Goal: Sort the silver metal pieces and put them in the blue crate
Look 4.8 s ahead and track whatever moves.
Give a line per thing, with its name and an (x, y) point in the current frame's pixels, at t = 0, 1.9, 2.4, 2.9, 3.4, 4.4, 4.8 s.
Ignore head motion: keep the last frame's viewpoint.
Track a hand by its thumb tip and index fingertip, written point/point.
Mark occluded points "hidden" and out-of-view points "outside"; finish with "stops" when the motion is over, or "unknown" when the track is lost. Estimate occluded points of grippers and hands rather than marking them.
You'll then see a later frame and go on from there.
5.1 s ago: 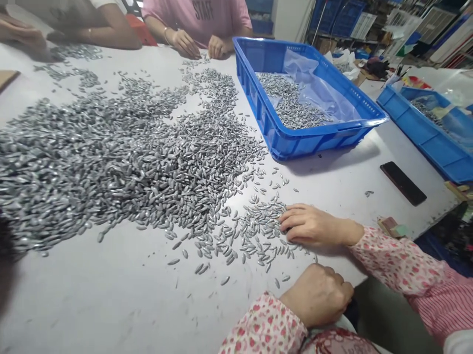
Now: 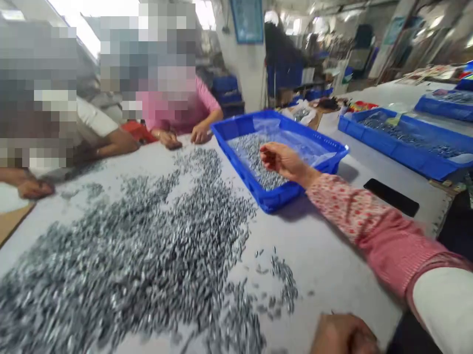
handful of silver metal pieces: hidden hidden (281, 292) (270, 300) (289, 284) stops
left hand: (379, 345)/(378, 337) (360, 335)/(373, 349) outside outside outside (388, 353)/outside outside
right hand: (263, 146)/(260, 152) (370, 210)/(365, 211) (327, 336)/(296, 288) outside (277, 266)/(277, 267) (319, 272)/(318, 275) (303, 315)/(280, 263)

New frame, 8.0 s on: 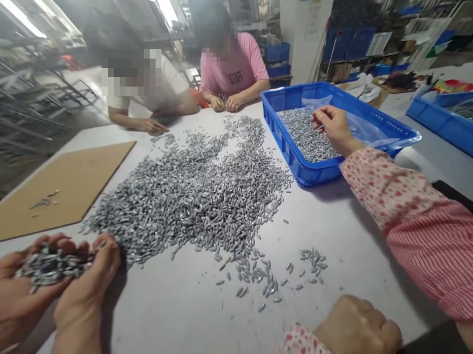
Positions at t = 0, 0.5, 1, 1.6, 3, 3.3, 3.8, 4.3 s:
small cluster of silver metal pieces: (313, 263) (313, 263) (294, 265) (284, 258) (292, 252) (302, 258) (312, 250) (312, 245)
left hand: (380, 327)/(373, 334) (401, 344)/(397, 348) (406, 350)/outside (402, 344)/(394, 350) (397, 342)/(390, 347) (400, 344)/(391, 348) (397, 344)/(390, 347) (391, 343)/(387, 343)
right hand: (315, 115)/(312, 120) (332, 274)/(318, 250) (291, 254)/(284, 250) (265, 258)/(265, 256) (296, 231)/(296, 230) (289, 260)/(293, 265) (318, 218)/(307, 221) (314, 231)/(310, 226)

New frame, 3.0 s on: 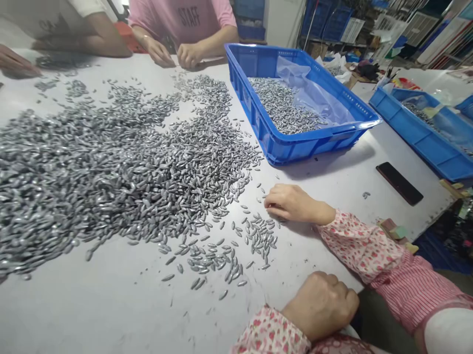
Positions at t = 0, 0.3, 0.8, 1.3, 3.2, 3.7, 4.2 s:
small cluster of silver metal pieces: (259, 236) (270, 241) (280, 232) (281, 227) (281, 236) (285, 222) (285, 222)
right hand: (264, 214)/(264, 213) (256, 245)/(260, 250) (288, 199)/(276, 202) (283, 213)/(279, 208) (273, 220)/(259, 224) (285, 208)/(274, 208) (277, 226)/(275, 227)

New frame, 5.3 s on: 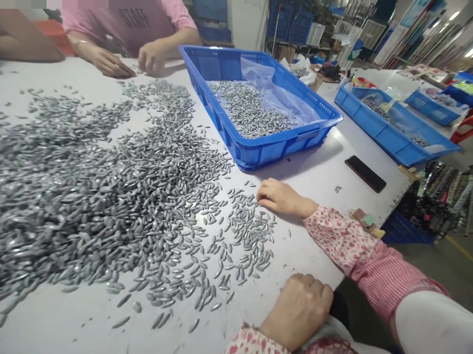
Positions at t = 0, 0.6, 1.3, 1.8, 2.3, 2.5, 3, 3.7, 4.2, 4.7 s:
right hand: (260, 203)/(260, 202) (268, 210)/(269, 213) (252, 226)/(256, 226) (231, 222)/(235, 223) (231, 220)/(238, 221) (229, 216)/(231, 217) (224, 219)/(229, 220) (224, 224)/(226, 223) (212, 223)/(213, 223) (211, 218)/(215, 217)

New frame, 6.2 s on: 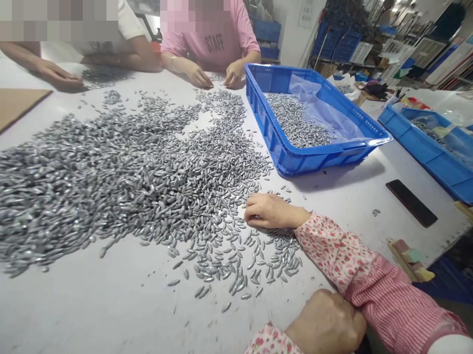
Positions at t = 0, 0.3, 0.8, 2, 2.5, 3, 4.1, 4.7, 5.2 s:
left hand: (359, 323)/(351, 327) (360, 326)/(351, 328) (358, 325)/(351, 328) (351, 322)/(351, 329) (350, 320)/(350, 328) (350, 324)/(351, 330) (352, 329)/(350, 331) stops
right hand: (247, 218)/(248, 220) (245, 209)/(248, 210) (244, 217)/(246, 217) (259, 232)/(266, 231) (301, 191)/(300, 190) (299, 213)/(297, 212) (284, 224)/(286, 225) (288, 225)/(292, 224) (290, 217)/(293, 218)

